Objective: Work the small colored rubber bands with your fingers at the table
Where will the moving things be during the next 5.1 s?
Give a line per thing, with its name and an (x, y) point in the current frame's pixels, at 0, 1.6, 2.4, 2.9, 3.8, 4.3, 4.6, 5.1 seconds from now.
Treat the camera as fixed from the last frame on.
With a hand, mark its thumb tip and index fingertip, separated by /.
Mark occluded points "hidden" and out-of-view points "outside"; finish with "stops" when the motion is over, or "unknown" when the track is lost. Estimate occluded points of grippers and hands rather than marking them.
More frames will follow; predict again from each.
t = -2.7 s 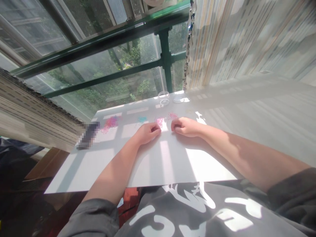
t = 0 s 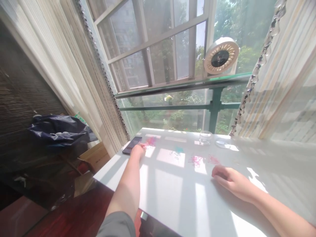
small pink rubber band: hidden hidden hidden hidden hidden hidden (206, 164) (210, 176)
left hand: (145, 147)/(144, 146) (211, 173)/(213, 170) (209, 175)/(209, 169) (210, 176)/(210, 174) (173, 147)/(174, 147) (157, 145)/(157, 141) (202, 165)/(205, 163) (211, 179)/(207, 181)

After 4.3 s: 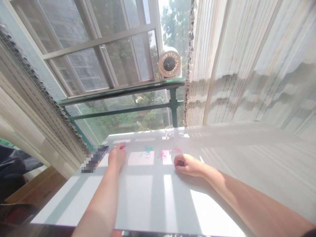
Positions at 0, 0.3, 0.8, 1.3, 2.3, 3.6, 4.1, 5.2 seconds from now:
small pink rubber band: hidden (171, 156) (175, 166) (175, 167) (175, 166) (175, 167) hidden hidden
left hand: (126, 151)/(126, 147) (167, 159)/(170, 156) (175, 168)/(173, 171) (176, 169)/(174, 171) (174, 169)/(173, 171) (174, 170)/(173, 171) (174, 170)/(173, 171) (159, 156)/(159, 157)

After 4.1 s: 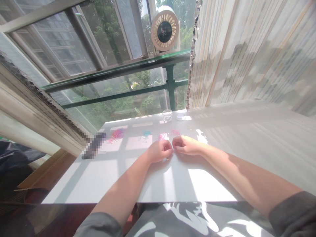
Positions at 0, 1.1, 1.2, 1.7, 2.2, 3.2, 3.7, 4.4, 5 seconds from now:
left hand: (171, 151)/(171, 152) (156, 140)/(157, 141) (154, 139)/(154, 139) (150, 134)/(152, 134) (114, 147)/(115, 144) (150, 137)/(151, 138) (171, 142)/(172, 144) (174, 144)/(174, 145) (174, 143)/(173, 145)
right hand: (177, 149)/(176, 149) (180, 148)/(176, 148) (180, 148)/(176, 148) (182, 148)/(178, 149) (183, 149)/(184, 150) (178, 147)/(182, 145) (175, 149)/(177, 149) stops

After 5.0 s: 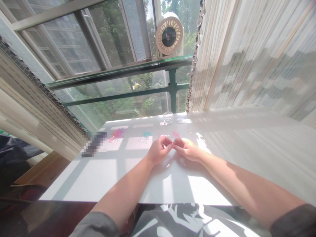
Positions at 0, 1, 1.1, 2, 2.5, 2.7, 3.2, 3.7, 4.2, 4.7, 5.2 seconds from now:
left hand: (173, 145)/(172, 146) (175, 147)/(173, 147) (175, 147)/(174, 147) (173, 148)/(174, 147) (175, 149)/(174, 147) (175, 148)/(173, 148) (174, 150)/(170, 156) stops

